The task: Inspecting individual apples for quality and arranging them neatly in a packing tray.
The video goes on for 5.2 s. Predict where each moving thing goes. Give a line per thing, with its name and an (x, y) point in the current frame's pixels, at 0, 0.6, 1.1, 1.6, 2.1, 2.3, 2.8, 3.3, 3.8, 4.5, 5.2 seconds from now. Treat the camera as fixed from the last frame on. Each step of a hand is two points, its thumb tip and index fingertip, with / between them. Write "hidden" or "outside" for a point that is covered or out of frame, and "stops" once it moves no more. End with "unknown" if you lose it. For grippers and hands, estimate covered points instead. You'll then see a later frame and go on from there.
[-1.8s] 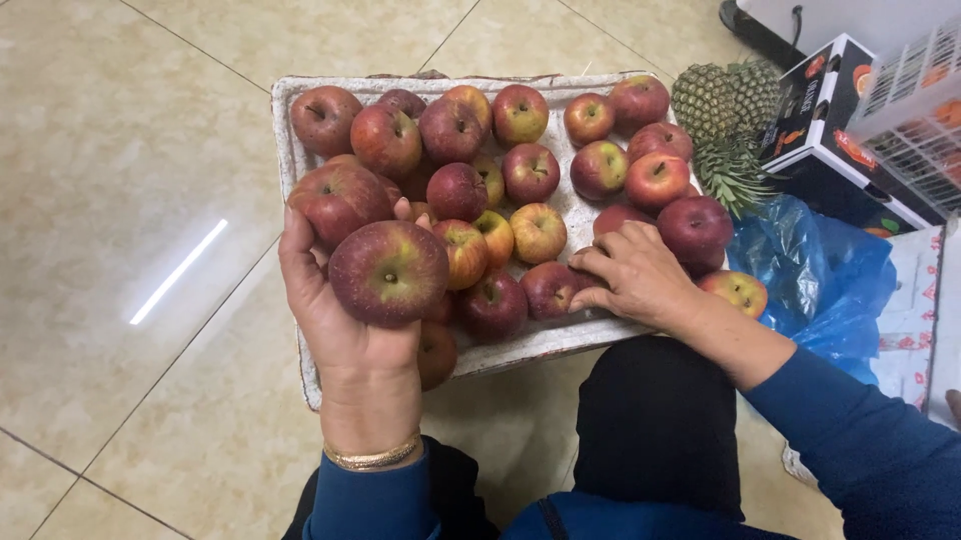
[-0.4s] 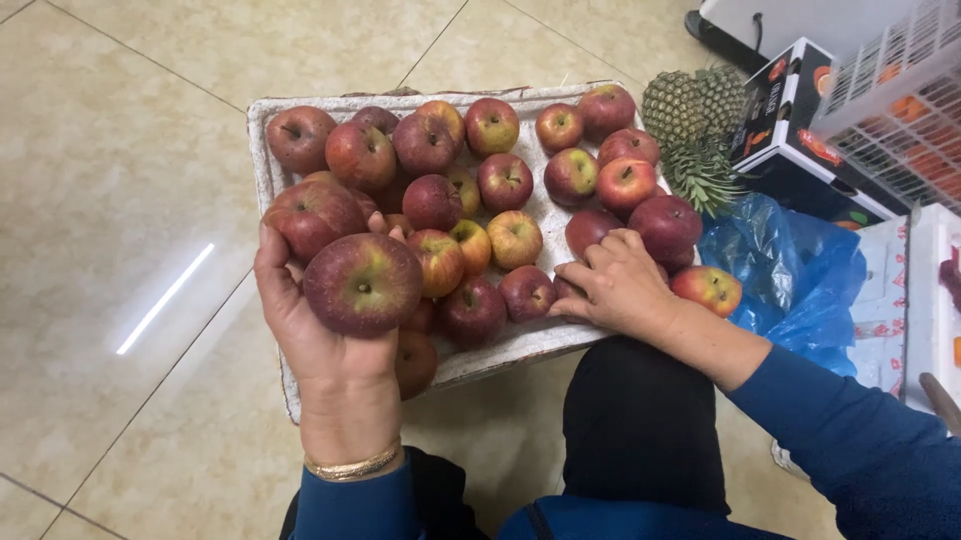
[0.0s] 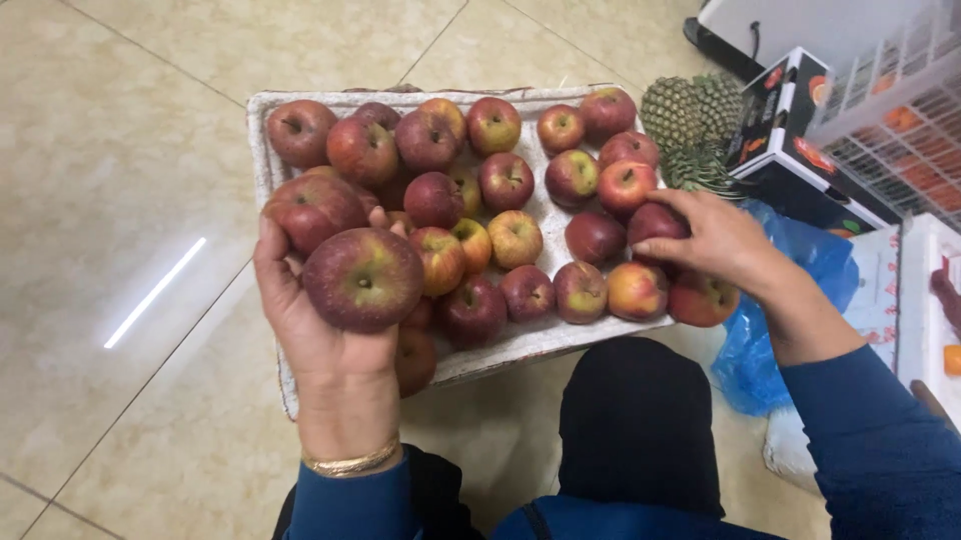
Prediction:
large speckled red-green apple: (363, 279) (360, 279) (363, 279) (367, 282) (333, 275) (333, 277) (334, 284) (331, 283) (335, 285) (314, 288) (283, 285)
large dull red apple: (312, 212) (307, 211) (316, 211) (320, 213) (279, 212) (280, 213) (288, 218) (287, 219) (289, 221) (261, 224) (215, 228)
glossy dark red apple: (658, 228) (510, 261) (519, 252) (519, 252) (527, 257) (522, 257) (532, 251) stops
orange-red apple: (560, 127) (560, 127) (560, 127) (560, 127) (560, 127) (560, 127) (560, 127) (560, 127) (556, 140) (534, 144) (411, 181)
left hand: (272, 222)/(311, 185) (265, 221)/(312, 181) (274, 221)/(320, 183) (279, 224)/(321, 185) (231, 228)/(273, 191) (232, 231)/(273, 198) (243, 226)/(282, 195) (231, 217)/(274, 224) (233, 211)/(275, 220) (199, 226)/(257, 215) (155, 256)/(229, 234)
right hand: (647, 252)/(653, 199) (517, 297)/(493, 232) (531, 281)/(509, 199) (637, 192)/(641, 143) (531, 293)/(503, 231) (525, 296)/(496, 229) (535, 268)/(520, 195) (593, 179)/(595, 132) (542, 165)/(549, 124) (559, 115)/(512, 110) (409, 224)/(392, 147)

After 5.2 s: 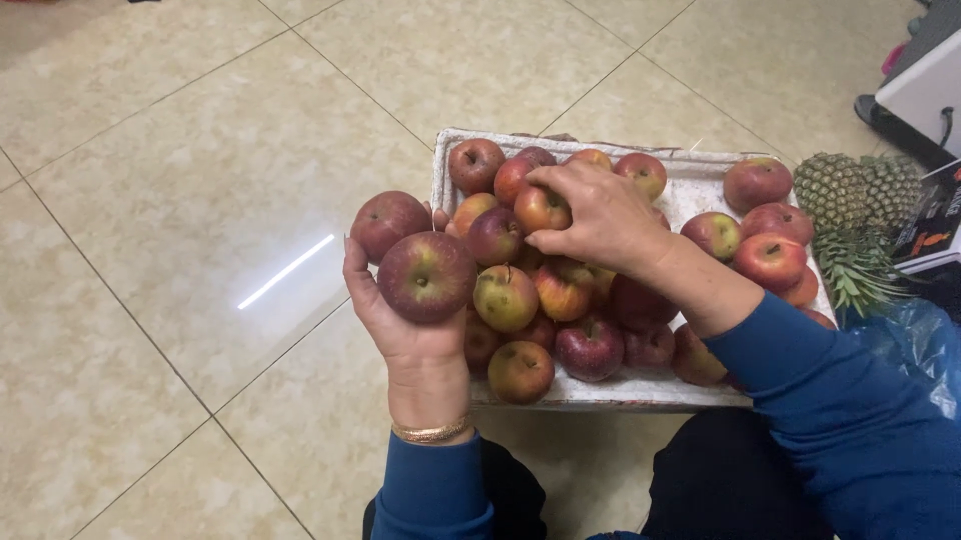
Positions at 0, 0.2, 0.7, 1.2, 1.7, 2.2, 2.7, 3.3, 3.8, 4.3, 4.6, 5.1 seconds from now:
large speckled red-green apple: (426, 276) (424, 271) (428, 269) (426, 274) (426, 271) (421, 261) (420, 262) (405, 275) (410, 274) stops
orange-red apple: (542, 208) (548, 228) (593, 331) (593, 255) (578, 166) (569, 284) (574, 333) stops
bright red apple: (770, 261) (770, 261) (770, 261) (770, 261) (770, 261) (770, 261) (770, 261) (770, 261) (756, 235) (741, 219) (640, 215) (608, 244)
left hand: (350, 237)/(397, 230) (347, 235)/(394, 227) (352, 229)/(398, 226) (350, 238)/(398, 228) (344, 239)/(393, 227) (345, 231)/(391, 221) (339, 229)/(390, 222) (347, 234)/(377, 208) (354, 234)/(382, 212) (355, 237)/(384, 213) (355, 235)/(385, 213) (358, 235)/(393, 211)
right hand: (530, 246)/(529, 179) (541, 267)/(531, 197) (591, 372)/(566, 304) (588, 301)/(575, 220) (561, 202)/(560, 133) (581, 327)/(543, 258) (584, 375)/(560, 309) (797, 211)/(815, 164) (743, 265)/(751, 214) (787, 195)/(717, 200) (649, 228)/(642, 183) (660, 207)/(667, 173)

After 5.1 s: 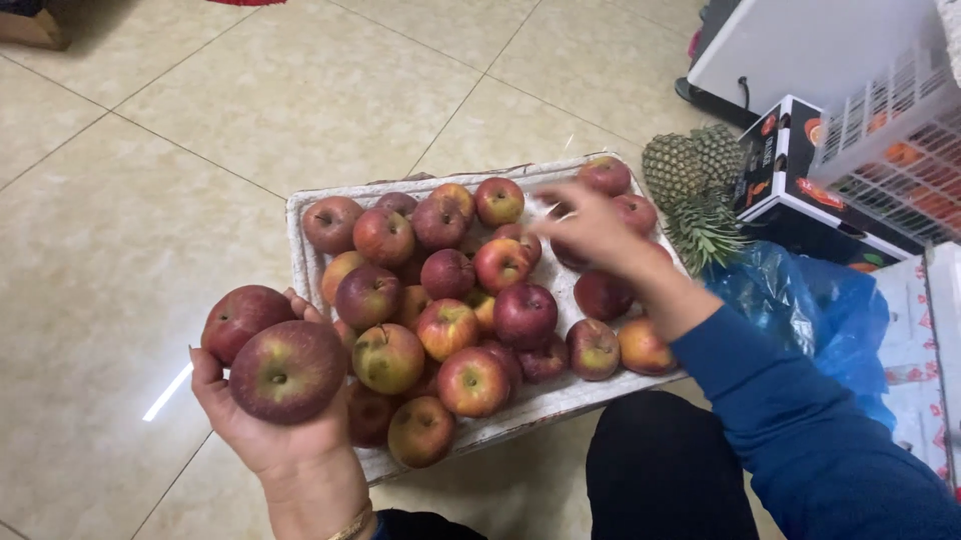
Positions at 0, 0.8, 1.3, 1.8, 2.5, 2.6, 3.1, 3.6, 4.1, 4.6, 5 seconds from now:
large dull red apple: (246, 321) (252, 323) (251, 322) (257, 320) stops
red apple with green top: (568, 251) (559, 192) (490, 208) stops
red apple with yellow patch: (604, 177) (604, 177) (604, 177) (604, 177) (578, 177) (557, 188) stops
pinkish red apple: (635, 213) (635, 213) (635, 213) (635, 213) (635, 213) (635, 213) (635, 213) (619, 211) (563, 237) (571, 250) (574, 250)
left hand: (196, 352)/(243, 306) (203, 352)/(260, 304) (201, 352)/(253, 306) (208, 346)/(261, 303) (220, 339)/(271, 300) (219, 338)/(271, 300) (214, 340)/(269, 296) (216, 346)/(260, 307) stops
right hand: (533, 229)/(534, 192) (546, 215)/(550, 161) (482, 238)/(481, 174) (624, 181)/(642, 139) (566, 211)/(564, 162) (549, 222)/(542, 173) (556, 216)/(560, 151) (607, 235)/(618, 186) (556, 265)/(560, 208) (631, 296)/(601, 262) (598, 284)/(587, 247)

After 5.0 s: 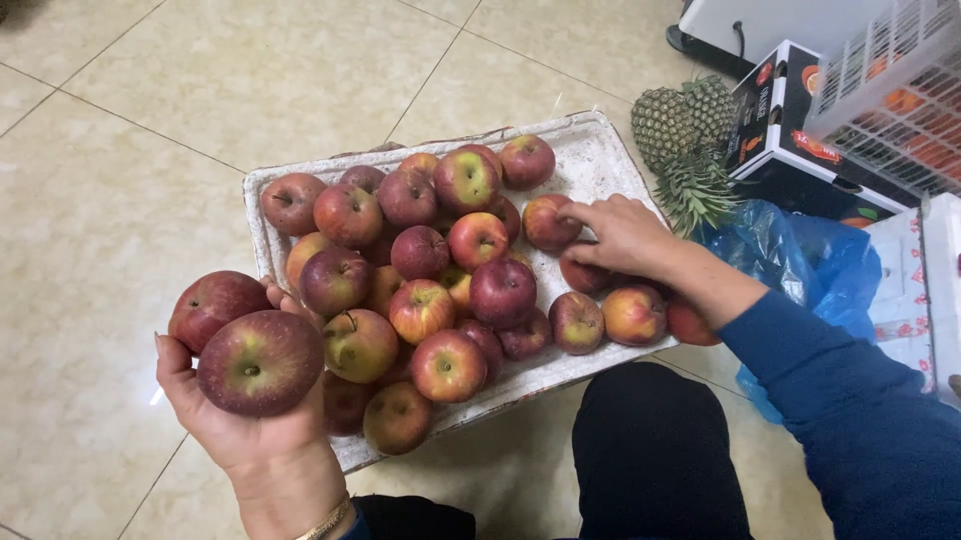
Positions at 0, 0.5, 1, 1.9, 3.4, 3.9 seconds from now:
maroon apple with yellow patch: (586, 272) (586, 272) (586, 272) (563, 256) (552, 253) (552, 253)
left hand: (166, 337)/(210, 294) (169, 340)/(219, 297) (163, 342)/(210, 296) (165, 336)/(199, 299) (171, 333)/(234, 287) (168, 338)/(208, 298)
right hand: (575, 256)/(564, 219) (549, 240)/(550, 192) (581, 232)/(567, 184) (573, 242)/(565, 240) (586, 355)/(561, 292) (589, 270)/(588, 228)

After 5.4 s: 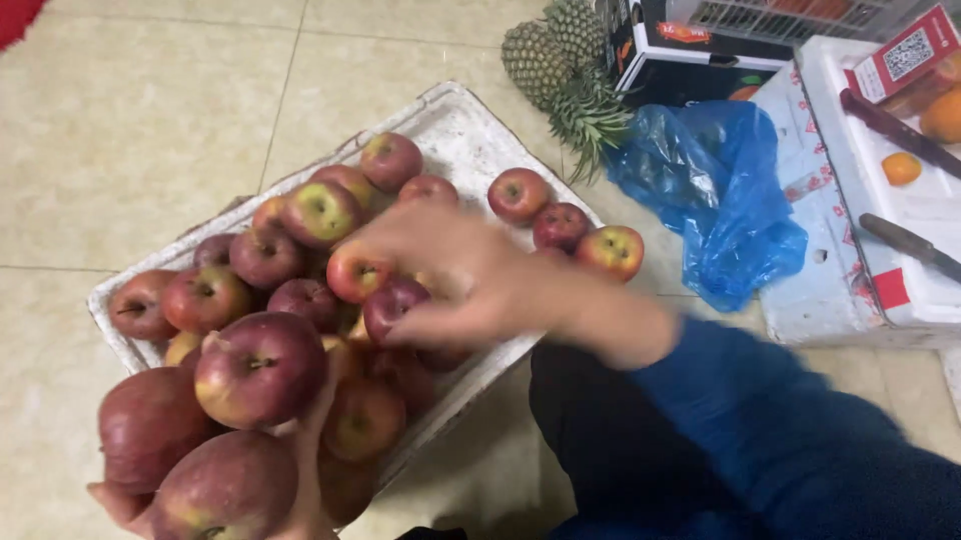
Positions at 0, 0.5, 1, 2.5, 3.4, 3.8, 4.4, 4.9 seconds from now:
large speckled red-green apple: hidden hidden hidden (139, 534) (153, 528) (181, 524) (196, 512) outside
large dull red apple: hidden hidden hidden (41, 486) (57, 478) (82, 478) (100, 464) (43, 505)
maroon apple with yellow patch: hidden hidden hidden (212, 374) (224, 372) (268, 356) (271, 349) (232, 373)
yellow and red apple: (538, 288) (538, 288) (540, 293) (438, 280) stops
dull red-green apple: (488, 316) (488, 316) (488, 316) (488, 316) (482, 324) (499, 201) (482, 186) (450, 194)
light red apple: (518, 197) (518, 197) (518, 197) (518, 197) (518, 197) (518, 197) (518, 197) (499, 212)
right hand: (417, 322)/(371, 248) (571, 289)/(545, 226) (564, 324)/(525, 268) (505, 301)/(480, 254) (492, 361)/(460, 302) (498, 241)/(483, 169) (487, 196)/(477, 138) (505, 246)/(498, 190)

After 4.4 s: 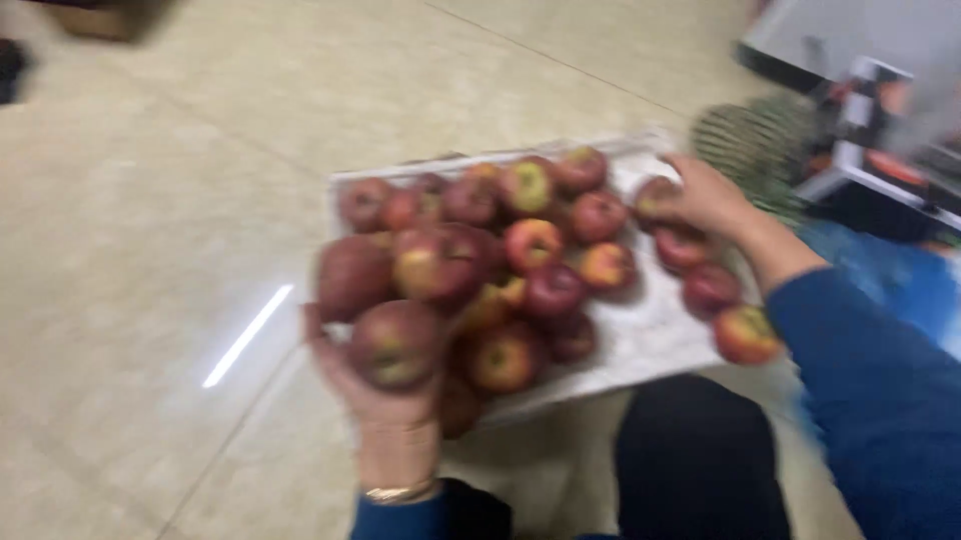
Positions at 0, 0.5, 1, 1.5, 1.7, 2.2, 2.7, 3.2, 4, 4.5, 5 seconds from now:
large speckled red-green apple: (396, 343) (373, 349) (367, 342) (373, 339) (370, 342) (372, 342) (371, 342) (361, 350) (374, 347) (364, 348) (421, 343)
large dull red apple: (356, 276) (333, 281) (321, 276) (329, 272) (325, 274) (327, 277) (328, 276) (315, 284) (330, 284) (317, 284) (379, 275)
red apple with yellow patch: (581, 170) (581, 170) (581, 170) (581, 170) (581, 170) (581, 170) (564, 168) (562, 166) (562, 166) hidden hidden
maroon apple with yellow patch: (440, 264) (422, 265) (415, 258) (422, 258) (418, 259) (418, 261) (418, 262) (406, 266) (419, 268) (410, 267) (466, 278)
dull red-green apple: (658, 202) (643, 194) (643, 194) (643, 194) (643, 194) (643, 194) (643, 194) (643, 194) (573, 190) (562, 186) (570, 191)
light red apple: (683, 246) (667, 228) (683, 250) (611, 310) (607, 313) (616, 323) stops
left hand: (310, 306)/(367, 255) (287, 306)/(336, 258) (275, 305)/(323, 255) (284, 299)/(322, 260) (278, 302)/(328, 248) (280, 301)/(341, 243) (281, 302)/(340, 247) (268, 311)/(320, 263) (281, 310)/(337, 259) (251, 309)/(330, 252) (326, 291)/(377, 252)
right hand: (654, 214)/(663, 163) (661, 260)/(670, 211) (731, 255)/(670, 216) (615, 343)/(606, 289) (607, 344)/(600, 287) (599, 160)/(606, 134) (581, 158)/(577, 150) (638, 155)/(635, 119) (579, 224)/(557, 162) (561, 223)/(546, 156) (487, 329)/(437, 227)

